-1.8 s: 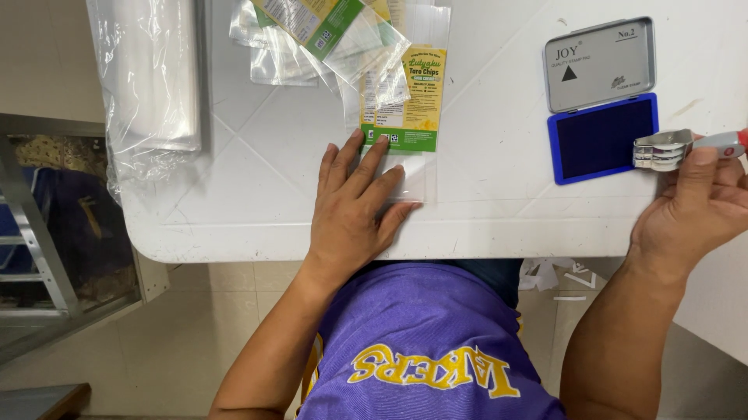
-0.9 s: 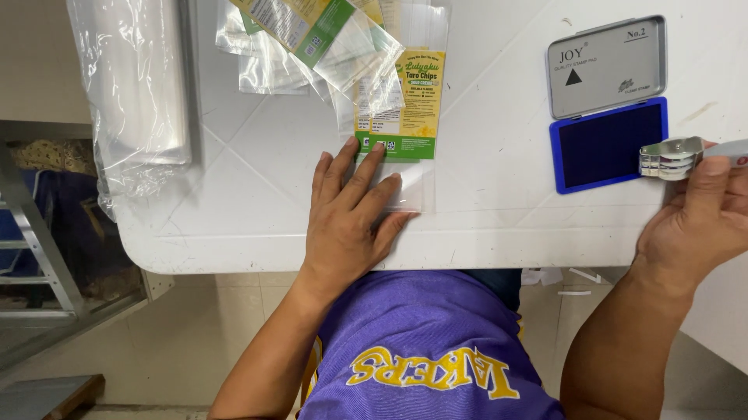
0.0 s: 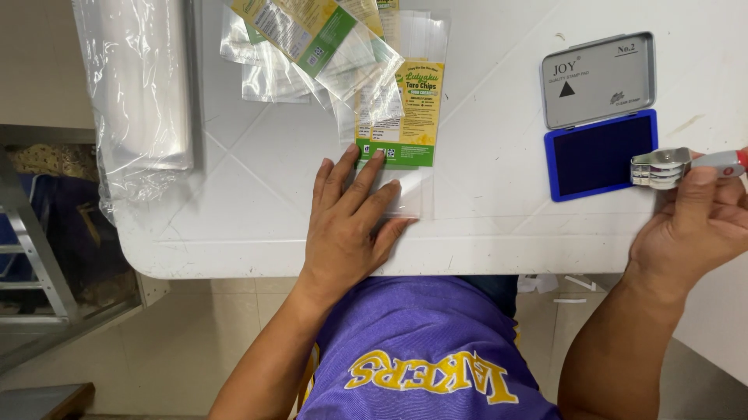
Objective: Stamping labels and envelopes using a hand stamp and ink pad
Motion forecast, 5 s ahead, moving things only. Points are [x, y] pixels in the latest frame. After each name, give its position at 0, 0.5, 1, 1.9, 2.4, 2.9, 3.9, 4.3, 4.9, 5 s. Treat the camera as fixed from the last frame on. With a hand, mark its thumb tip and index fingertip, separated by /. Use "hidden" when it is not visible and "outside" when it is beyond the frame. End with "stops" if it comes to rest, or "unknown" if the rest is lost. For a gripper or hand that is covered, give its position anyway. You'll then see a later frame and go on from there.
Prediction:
clear bag with yellow-green label: [399, 117] [396, 117] [397, 117] [397, 118] [397, 117] [396, 119] [396, 119] [396, 118] [409, 134] [411, 142]
left hand: [415, 217]/[395, 186] [413, 219]/[393, 190] [413, 219]/[393, 188] [413, 219]/[393, 188] [414, 218]/[394, 188] [413, 221]/[393, 189] [413, 220]/[393, 191] [414, 220]/[392, 190] [398, 214]/[402, 202] [398, 217]/[405, 211]
right hand: [701, 166]/[739, 152] [706, 166]/outside [712, 167]/outside [710, 166]/[747, 162] [708, 166]/[747, 160] [706, 167]/[747, 163] [703, 170]/[723, 154] [702, 167]/[742, 153] [701, 161]/outside [687, 156]/[745, 144]

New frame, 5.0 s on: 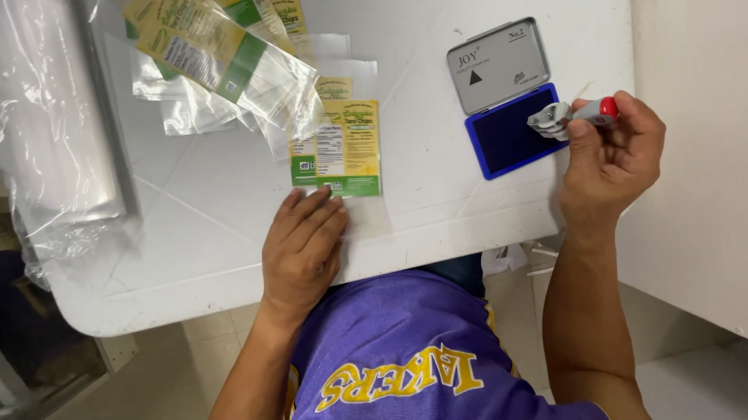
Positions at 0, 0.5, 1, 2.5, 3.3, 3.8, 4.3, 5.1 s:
hand stamp with red-tipped handle: [573, 117] [546, 119] [547, 122] [397, 142] [386, 152] [383, 151] [386, 149] [614, 136]
clear bag with yellow-green label: [337, 148] [341, 159] [360, 137] [385, 142] [386, 140] [385, 134] [389, 134] [287, 26]
left hand: [339, 222]/[345, 215] [356, 228]/[352, 218] [389, 210]/[388, 194] [419, 216]/[413, 194] [419, 217]/[413, 196] [421, 210]/[415, 190] [421, 213]/[413, 192] outside
right hand: [578, 118]/[618, 100] [548, 122]/[576, 104] [551, 126]/[581, 106] [401, 143]/[408, 123] [391, 151]/[391, 138] [385, 156]/[390, 134] [387, 155]/[391, 131] [624, 134]/[657, 119]

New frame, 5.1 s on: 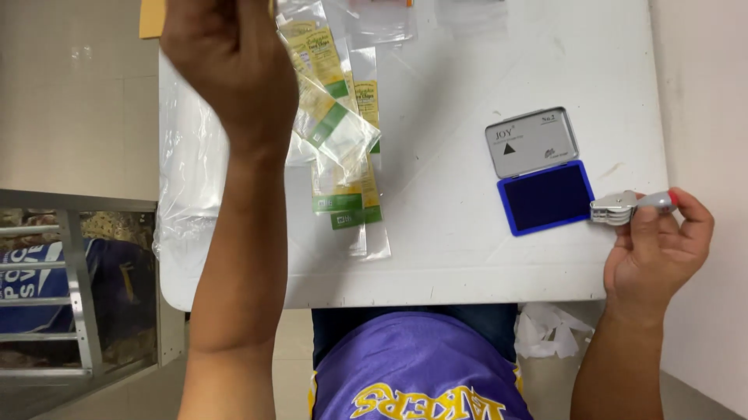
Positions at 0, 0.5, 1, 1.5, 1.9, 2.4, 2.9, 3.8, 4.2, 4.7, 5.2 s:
hand stamp with red-tipped handle: [635, 207] [630, 207] [624, 203] [591, 192] [564, 182] [557, 182] [432, 178] [427, 179] [423, 177] [425, 176] [616, 183]
clear bag with yellow-green label: [363, 97] [310, 27] [283, 103] [297, 118] stops
clear bag with yellow-green label: [335, 184] [335, 184] [335, 184] [345, 224] [404, 187] [442, 169] [441, 170] [441, 169] [440, 168] [441, 167] [434, 174]
left hand: outside/[238, 35] [229, 8]/[243, 62] [323, 169]/[307, 139] [334, 305]/[345, 295] [399, 271]/[411, 252] [448, 251]/[457, 238] [453, 249]/[456, 237] [449, 249]/[455, 234] [446, 247]/[454, 233] [448, 245]/[454, 232] [433, 239]/[442, 224]
right hand: [644, 206]/[675, 196] [638, 202]/[667, 195] [641, 204]/[649, 192] [594, 190]/[627, 179] [565, 186]/[586, 169] [556, 185]/[578, 168] [434, 180]/[438, 165] [429, 181]/[431, 166] [428, 182]/[431, 166] [430, 180]/[433, 167] [624, 183]/[659, 169]

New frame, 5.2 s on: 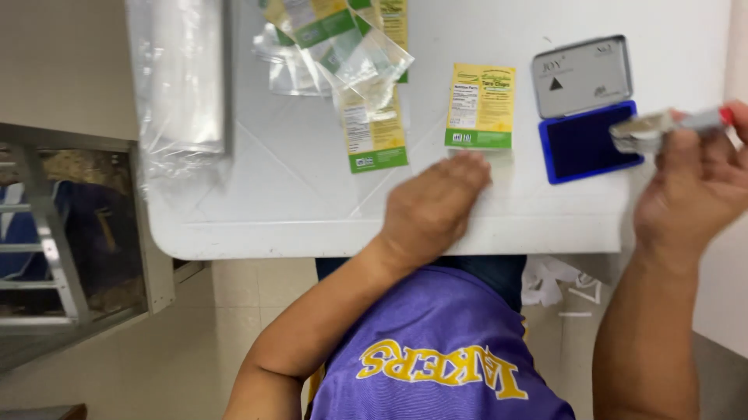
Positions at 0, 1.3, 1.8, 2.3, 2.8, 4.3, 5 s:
hand stamp with red-tipped handle: [674, 126] [653, 130] [627, 120] [621, 121] [502, 115] [474, 118] [719, 114]
clear bag with yellow-green label: [482, 106] [281, 15] stops
clear bag with yellow-green label: [373, 131] [393, 178] [476, 137] [476, 120] [482, 113] stops
left hand: [476, 184]/[488, 166] [388, 261]/[404, 246] [467, 210]/[474, 203] [484, 202]/[482, 181] [491, 199]/[487, 175] [493, 194]/[489, 171] [477, 196]/[487, 176]
right hand: [684, 127]/[731, 111] [654, 129]/[702, 113] [628, 122]/[660, 98] [621, 128]/[657, 104] [498, 119]/[518, 94] [472, 128]/[485, 100] [729, 111]/outside

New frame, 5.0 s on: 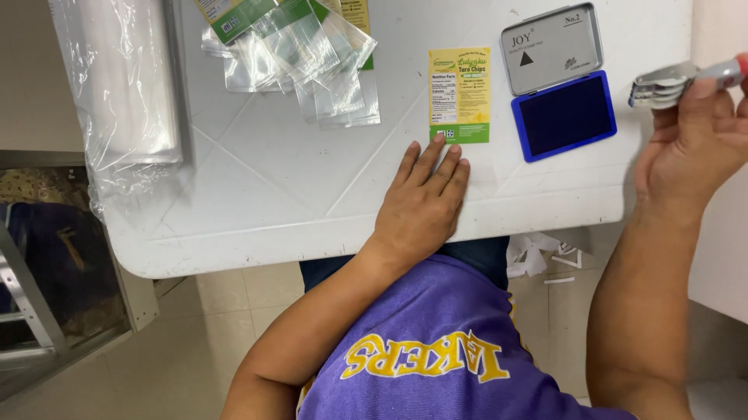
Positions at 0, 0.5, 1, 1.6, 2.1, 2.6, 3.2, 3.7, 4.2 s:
hand stamp with red-tipped handle: [690, 82] [665, 107] [665, 105] [592, 20] [651, 40] [647, 39] [641, 50] [633, 56] [626, 62]
clear bag with yellow-green label: [459, 96] outside outside outside outside stops
pack of clear plastic bags: [122, 91] [122, 91] [122, 91] [122, 91] [122, 91] [122, 91] [122, 91] [122, 91] [111, 45]
left hand: [458, 185]/[465, 163] [106, 30]/outside [307, 86]/[299, 84] [280, 69]/[283, 71] [488, 41]/outside [504, 53]/[520, 9] outside outside [133, 68]/outside
right hand: [699, 78]/[737, 63] [686, 103]/[687, 95] [675, 99]/[708, 89] [593, 17]/outside [664, 37]/[687, 36] [667, 33]/[689, 35] [656, 47]/[678, 33] unknown

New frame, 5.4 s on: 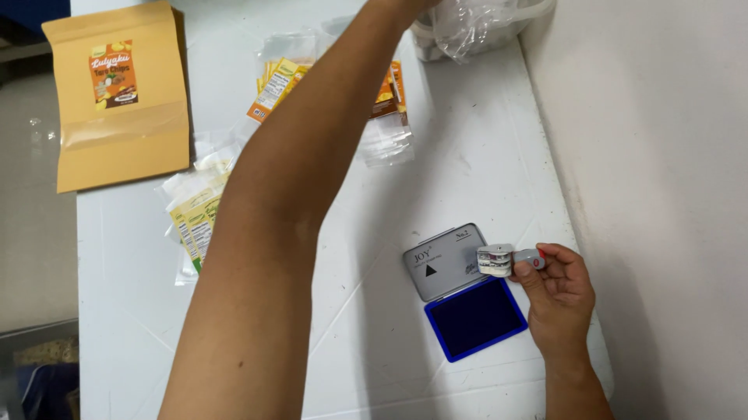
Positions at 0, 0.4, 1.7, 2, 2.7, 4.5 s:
clear bag with yellow-green label: [201, 222] [201, 222] [201, 222] [201, 222] [181, 203] hidden
stack of brown pouch envelopes: [119, 98] [119, 98] outside [142, 369] [148, 373] [164, 356]
right hand: [520, 267]/[537, 249] [533, 268]/[553, 256] unknown

